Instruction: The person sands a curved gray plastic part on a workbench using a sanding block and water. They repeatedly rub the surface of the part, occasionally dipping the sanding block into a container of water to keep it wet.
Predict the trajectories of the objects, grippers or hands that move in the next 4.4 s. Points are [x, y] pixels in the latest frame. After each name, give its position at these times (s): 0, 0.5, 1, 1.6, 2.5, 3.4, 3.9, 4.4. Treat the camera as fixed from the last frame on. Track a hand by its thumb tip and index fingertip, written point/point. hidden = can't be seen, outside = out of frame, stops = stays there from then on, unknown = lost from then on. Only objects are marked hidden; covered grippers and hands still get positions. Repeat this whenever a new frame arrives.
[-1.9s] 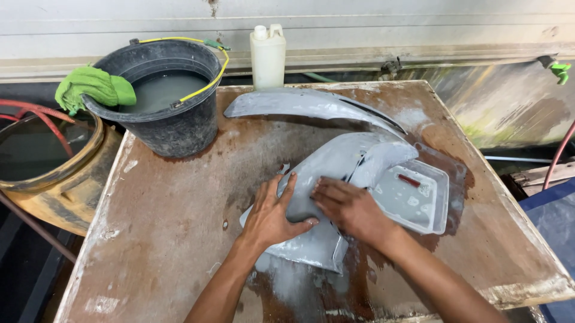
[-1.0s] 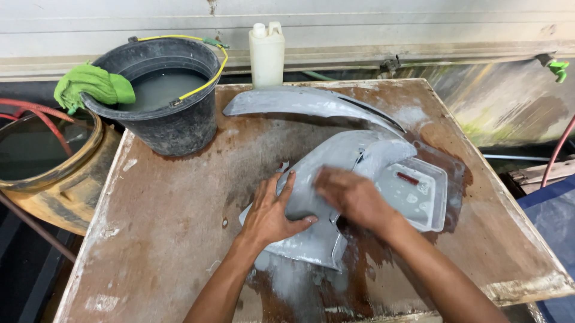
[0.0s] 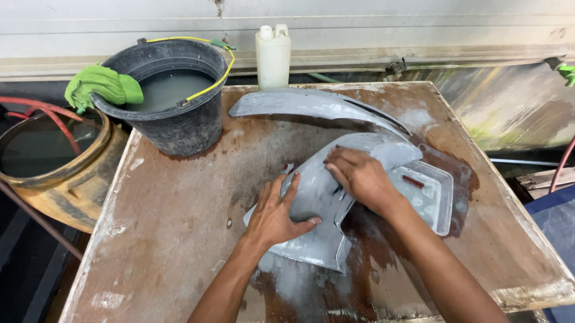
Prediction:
right hand: [328, 164]/[331, 166] [325, 184]/[328, 184] [317, 183]/[315, 170] [320, 196]/[318, 182] [319, 187]/[316, 170] [312, 200]/[318, 167] [316, 204]/[322, 168] [325, 188]/[321, 170]

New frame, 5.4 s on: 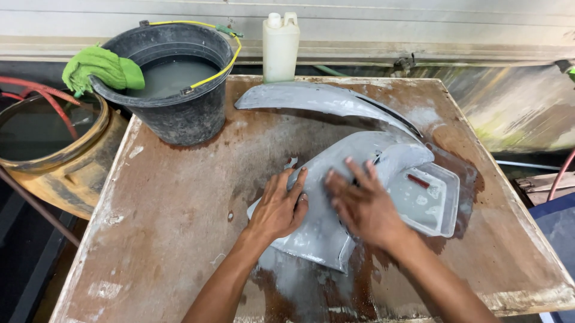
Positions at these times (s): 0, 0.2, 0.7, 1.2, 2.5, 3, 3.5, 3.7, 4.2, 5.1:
small piece of sandpaper: hidden hidden hidden [343, 193] [342, 181] [374, 166] hidden hidden hidden hidden
left hand: [303, 197]/[307, 169] [300, 196]/[305, 170] [300, 196]/[307, 170] [308, 189]/[313, 165] [339, 180]/[341, 168] [320, 183]/[306, 155] [300, 190]/[300, 163] [299, 190]/[300, 165] [311, 210]/[303, 171] [310, 258]/[305, 181]
right hand: [329, 199]/[320, 182] [341, 185]/[333, 172] [350, 170]/[345, 156] [350, 196]/[342, 204] [345, 185]/[343, 169] [370, 162]/[359, 147] [330, 231]/[322, 202] [346, 185]/[347, 155] [347, 175]/[341, 159] [333, 204]/[339, 161]

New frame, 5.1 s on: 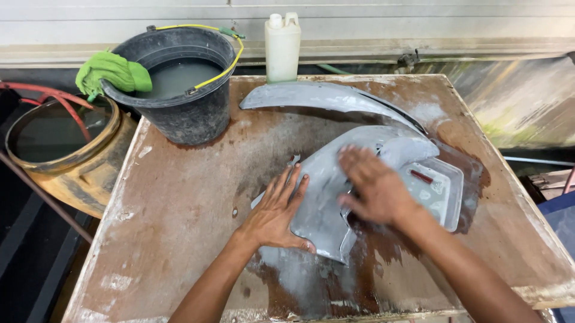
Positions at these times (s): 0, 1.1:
left hand: [312, 253]/[306, 178] [313, 231]/[301, 176]
right hand: [334, 200]/[339, 157] [339, 239]/[321, 203]

